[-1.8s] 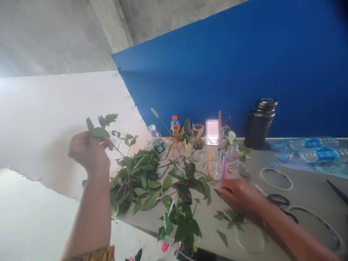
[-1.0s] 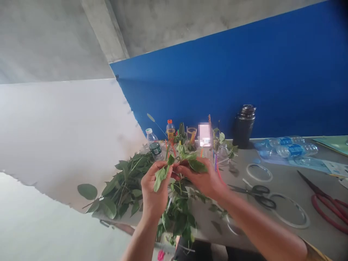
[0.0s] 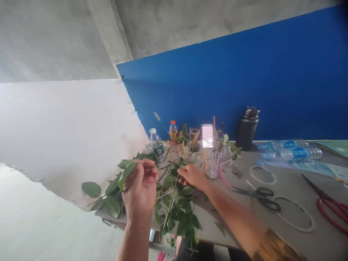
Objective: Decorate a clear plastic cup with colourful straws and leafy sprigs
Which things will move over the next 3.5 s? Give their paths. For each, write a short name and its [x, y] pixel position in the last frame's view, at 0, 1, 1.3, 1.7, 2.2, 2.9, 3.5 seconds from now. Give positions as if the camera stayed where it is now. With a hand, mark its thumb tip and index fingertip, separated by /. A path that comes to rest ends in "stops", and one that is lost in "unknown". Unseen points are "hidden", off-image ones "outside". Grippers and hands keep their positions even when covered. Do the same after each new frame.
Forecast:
small leafy sprig: [129, 173] [187, 164] [190, 164] [195, 171] [203, 147] [210, 145] [212, 147]
left hand: [143, 163]/[145, 165] [197, 162]/[192, 163] [201, 162]/[196, 164] [207, 165]/[203, 167] [209, 150]/[203, 156] [217, 150]/[215, 152] [218, 150]/[217, 153]
right hand: [176, 170]/[183, 175] [202, 171]/[198, 174] [209, 174]/[208, 177] [216, 170]/[213, 174] [222, 175]/[220, 179] [219, 161]/[217, 159] [218, 159]/[215, 159]

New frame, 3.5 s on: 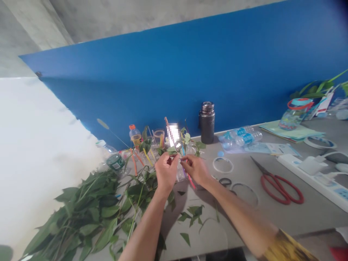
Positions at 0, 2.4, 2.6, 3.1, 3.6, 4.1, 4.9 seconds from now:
long-stemmed leafy sprig: hidden [138, 201] [138, 201] [134, 202] [138, 188] [125, 191] [144, 190]
left hand: [178, 155]/[178, 157] [114, 186]/[116, 186] [132, 195]/[123, 214] [135, 196]/[130, 207] [142, 191]/[142, 192] [123, 187]/[123, 191] [166, 189]/[169, 191]
right hand: [182, 163]/[180, 162] [185, 172]/[186, 174] [174, 187]/[177, 190] [173, 187]/[178, 192] [165, 199]/[167, 198] [164, 204]/[170, 204] [166, 197]/[172, 201]

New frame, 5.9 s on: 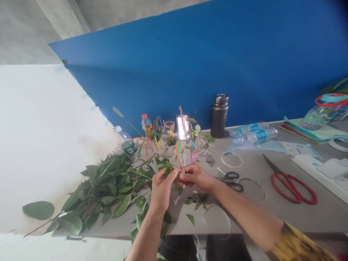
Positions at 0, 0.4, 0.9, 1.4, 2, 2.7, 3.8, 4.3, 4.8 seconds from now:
long-stemmed leafy sprig: [164, 167] [161, 163] [164, 168] [154, 170] [160, 131] [167, 131] [170, 135] stops
left hand: [177, 168]/[178, 172] [172, 165]/[173, 169] [175, 168]/[176, 171] [170, 166]/[172, 169] [170, 135]/[168, 136] [183, 135]/[180, 135] stops
right hand: [179, 177]/[181, 183] [180, 173]/[180, 179] [180, 179]/[181, 179] [176, 183]/[178, 185] [198, 172]/[203, 175] [197, 159]/[198, 164] stops

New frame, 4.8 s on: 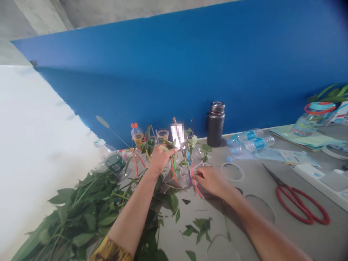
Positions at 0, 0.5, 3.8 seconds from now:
right hand: [195, 175]/[199, 180] [195, 175]/[198, 180] [179, 181]/[182, 157]

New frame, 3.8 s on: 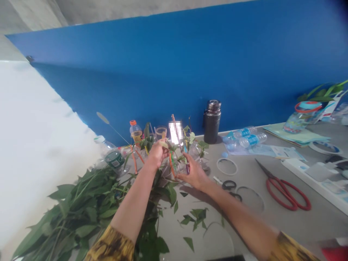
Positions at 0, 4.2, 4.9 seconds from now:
long-stemmed leafy sprig: hidden [167, 146] [171, 161]
clear plastic cup with colourful straws: [180, 167] [180, 169] [181, 177]
right hand: [177, 176]/[180, 153] [181, 171]/[181, 157] [199, 157]/[194, 168]

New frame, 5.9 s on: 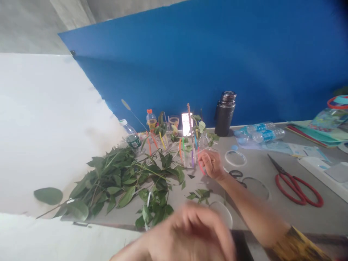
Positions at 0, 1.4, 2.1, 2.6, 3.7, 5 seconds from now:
broad-leaved green sprig: [165, 161] [162, 150] [173, 148] [172, 156] [173, 161] [197, 163]
black-handled scissors: [235, 176] [235, 176] [235, 176] [235, 176] [237, 170] [219, 179]
left hand: [220, 257]/outside [163, 152]/[161, 152] [183, 154]/[181, 153] [187, 157]/[186, 158] [188, 165]/[185, 166] [208, 173]/[203, 173]
right hand: [204, 154]/[199, 165] [197, 156]/[197, 166] [186, 167]/[187, 169] [189, 163]/[188, 167] [244, 175]/[238, 171] [230, 179]/[233, 178]

